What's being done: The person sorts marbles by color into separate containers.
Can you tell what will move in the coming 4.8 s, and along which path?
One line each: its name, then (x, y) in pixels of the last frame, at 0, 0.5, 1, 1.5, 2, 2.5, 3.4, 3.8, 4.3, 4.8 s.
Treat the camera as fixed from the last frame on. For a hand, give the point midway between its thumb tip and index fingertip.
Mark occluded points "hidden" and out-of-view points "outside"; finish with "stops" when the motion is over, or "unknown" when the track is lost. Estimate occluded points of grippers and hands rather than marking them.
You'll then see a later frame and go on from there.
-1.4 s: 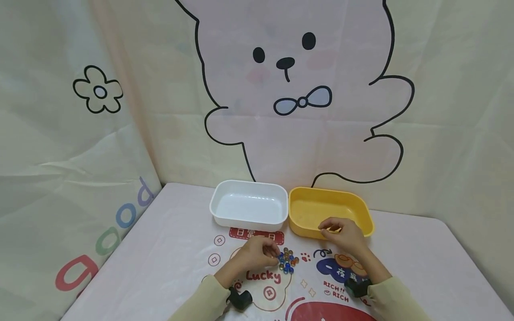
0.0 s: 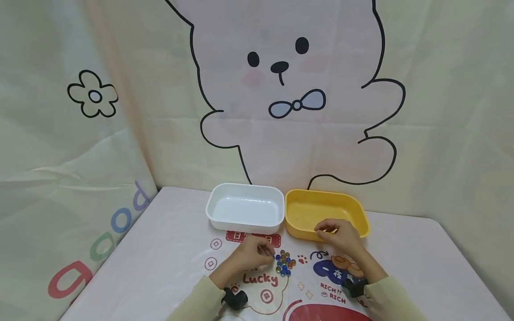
light blue glass marble: (273, 256) (269, 241) (262, 216) (255, 214) (252, 212) (251, 213) (248, 212) (258, 220) stops
left hand: (277, 260) (272, 243) (265, 217) (260, 214) (257, 212) (256, 213) (256, 213) (256, 211) (256, 209) (252, 210)

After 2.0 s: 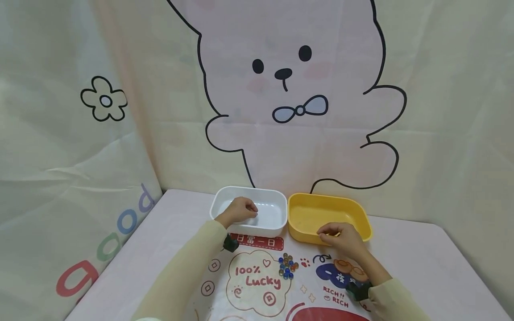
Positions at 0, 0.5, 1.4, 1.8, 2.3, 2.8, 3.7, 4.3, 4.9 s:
left hand: (260, 215) (259, 216) (259, 216) (259, 214) (260, 212) (256, 213) (268, 239) (282, 257) (284, 263)

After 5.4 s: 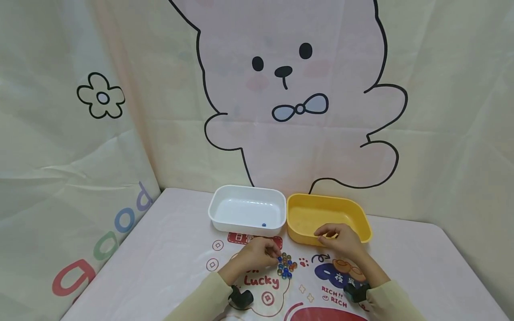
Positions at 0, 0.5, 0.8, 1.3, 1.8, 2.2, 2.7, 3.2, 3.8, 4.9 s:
dark blue glass marble: (279, 259) (280, 259) (280, 258) (279, 258) (275, 253) (268, 249) (263, 236) (253, 207) (252, 191) (250, 197)
left hand: (283, 262) (283, 263) (283, 263) (283, 261) (279, 256) (272, 252) (266, 239) (256, 210) (254, 194) (254, 199)

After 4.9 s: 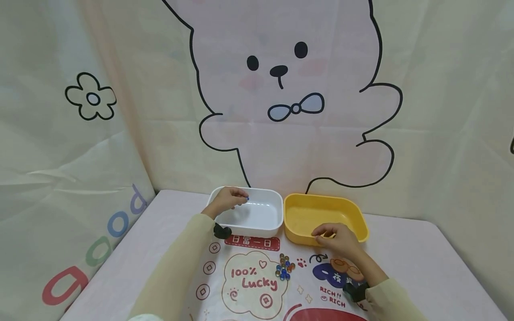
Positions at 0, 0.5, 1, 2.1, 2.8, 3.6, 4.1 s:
dark blue glass marble: (247, 198) (247, 206) (245, 213) (237, 207) stops
left hand: (251, 200) (250, 207) (248, 215) (245, 211) (249, 212) (262, 230) (275, 247)

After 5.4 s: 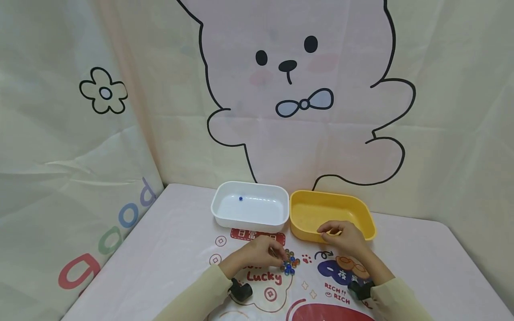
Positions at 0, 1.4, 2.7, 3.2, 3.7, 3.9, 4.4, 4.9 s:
light blue glass marble: (283, 267) (284, 265) (287, 256) (281, 238) (274, 225) (270, 221) (264, 208) (260, 201)
left hand: (288, 265) (287, 267) (289, 258) (285, 242) (277, 228) (273, 223) (267, 210) (263, 202)

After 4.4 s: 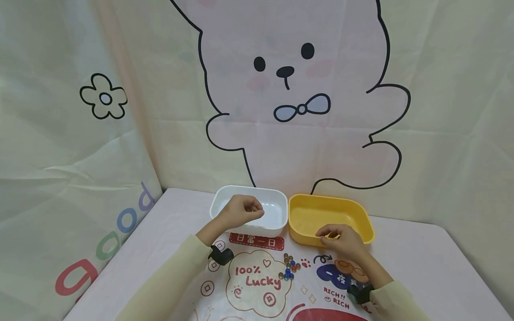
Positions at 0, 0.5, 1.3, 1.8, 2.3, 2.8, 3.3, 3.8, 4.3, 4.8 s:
light blue glass marble: (263, 212) (258, 206) (257, 204) (253, 206) (252, 210) (250, 213) (251, 210) (257, 208) stops
left hand: (265, 214) (261, 206) (260, 205) (257, 208) (254, 213) (253, 216) (255, 213) (256, 209) (261, 212) (278, 227)

